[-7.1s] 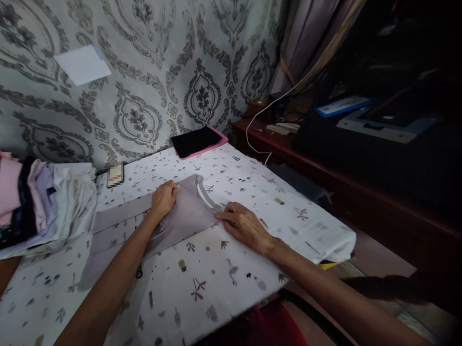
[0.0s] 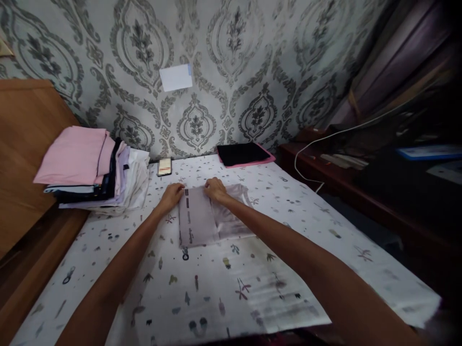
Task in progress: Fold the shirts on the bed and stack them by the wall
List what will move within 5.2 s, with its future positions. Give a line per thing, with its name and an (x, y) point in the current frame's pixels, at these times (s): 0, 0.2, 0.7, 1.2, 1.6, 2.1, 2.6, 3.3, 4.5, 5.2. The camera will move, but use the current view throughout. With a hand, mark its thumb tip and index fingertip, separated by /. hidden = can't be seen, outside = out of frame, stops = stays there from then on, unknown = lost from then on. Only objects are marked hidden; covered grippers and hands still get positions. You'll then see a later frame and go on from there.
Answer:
left hand: (183, 189)/(185, 189) (183, 190)/(185, 192) (183, 193)/(186, 189) (202, 189)/(205, 189) (201, 186)/(201, 190) (201, 185)/(202, 189) (203, 187)/(204, 189) (194, 206)/(192, 194) (202, 230)/(201, 228) (191, 210)/(183, 208)
right hand: (207, 189)/(205, 188) (205, 185)/(203, 184) (210, 189)/(207, 187) (212, 197)/(209, 199) (213, 194)/(210, 192) (210, 197)/(211, 198) (213, 195)/(213, 198) (196, 203)/(195, 193) (207, 213)/(202, 207) (197, 207)/(199, 198)

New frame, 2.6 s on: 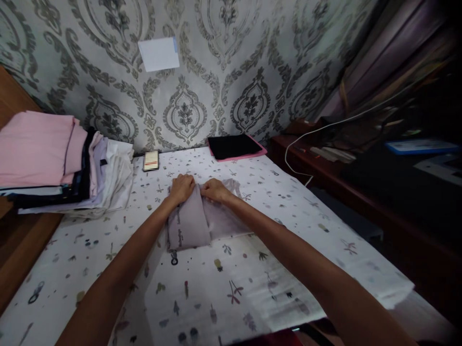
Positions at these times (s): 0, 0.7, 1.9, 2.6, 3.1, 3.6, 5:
grey printed T-shirt: (204, 215) (202, 216) (210, 219) (221, 220) (262, 221) (255, 212) (247, 210)
left hand: (193, 182)/(193, 185) (182, 205)/(180, 191) (191, 233)/(190, 229) (179, 210)/(170, 209) (242, 191)/(233, 188) (244, 206)/(241, 194) (239, 203)/(230, 188)
right hand: (203, 192)/(203, 195) (185, 201)/(184, 189) (197, 213)/(191, 206) (186, 207)/(188, 196) (240, 184)/(227, 186) (240, 193)/(239, 177) (242, 178)/(236, 172)

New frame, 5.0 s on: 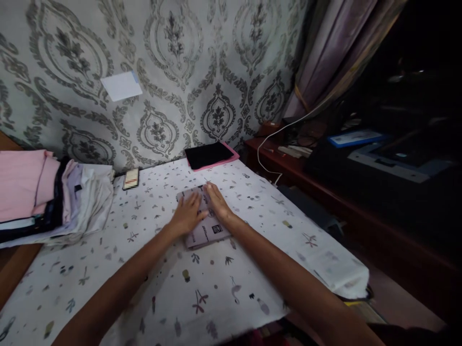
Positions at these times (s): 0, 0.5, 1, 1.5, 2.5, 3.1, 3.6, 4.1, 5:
grey printed T-shirt: (203, 217) (203, 219) (205, 212) (230, 171) stops
pink polo shirt: (25, 184) (25, 184) (25, 184) (25, 184) (25, 184) (25, 184) (25, 184) (11, 184) (141, 309)
left hand: (207, 210)/(201, 196) (186, 228)/(179, 216) unknown
right hand: (206, 186)/(205, 180) (195, 197)/(195, 190) (209, 187)/(209, 184) (250, 165)/(250, 165) (231, 166)/(234, 159) (230, 164)/(231, 165) (184, 221)/(181, 212) (160, 255)/(158, 243) (145, 333)/(148, 251)

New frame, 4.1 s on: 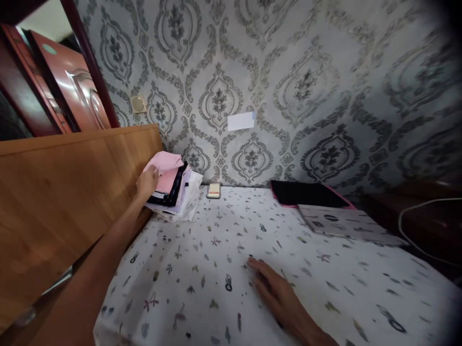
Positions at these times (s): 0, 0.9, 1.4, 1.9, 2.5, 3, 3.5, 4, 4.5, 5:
pink polo shirt: (162, 170) hidden (281, 342) (277, 301) (266, 304) (266, 298) (256, 276) (261, 282) (265, 279) (271, 274)
left hand: (155, 172)/(157, 173) (274, 332)/(254, 335) (245, 319)/(239, 311) (199, 203)/(190, 206) (215, 244)/(213, 235) (193, 228)/(193, 229) (190, 224)/(189, 225) (234, 227)/(238, 223) (272, 236)/(277, 230) (266, 214)/(268, 216)
right hand: (254, 277)/(246, 264) outside/(270, 267) (297, 278)/(302, 277) outside (327, 275)/(317, 265) (274, 242)/(271, 246) (265, 209)/(263, 207) (307, 247)/(299, 237) (320, 244)/(317, 247) (317, 242)/(315, 244)

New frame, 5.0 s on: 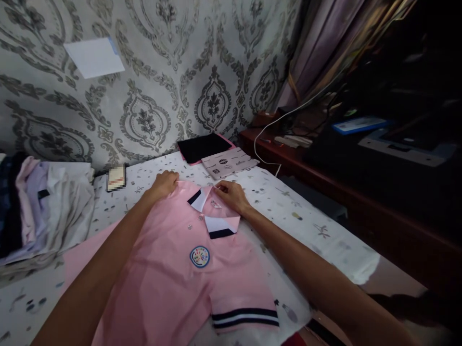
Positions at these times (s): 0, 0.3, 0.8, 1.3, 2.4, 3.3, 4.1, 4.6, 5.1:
pink polo shirt: (177, 259) (175, 259) (168, 260) (181, 272) (174, 266) (172, 281) (168, 281) (161, 288) (161, 281)
left hand: (176, 182)/(179, 182) (176, 180)/(179, 178) (238, 219)/(230, 224) (237, 207)/(230, 212) (239, 212)/(236, 214) (204, 328)/(212, 300) outside outside (72, 264)/(63, 276)
right hand: (215, 189)/(215, 192) (216, 189)/(215, 192) (238, 198)/(235, 199) (262, 285)/(277, 297) (262, 237)/(258, 241) outside/(257, 338) outside/(272, 341) outside outside

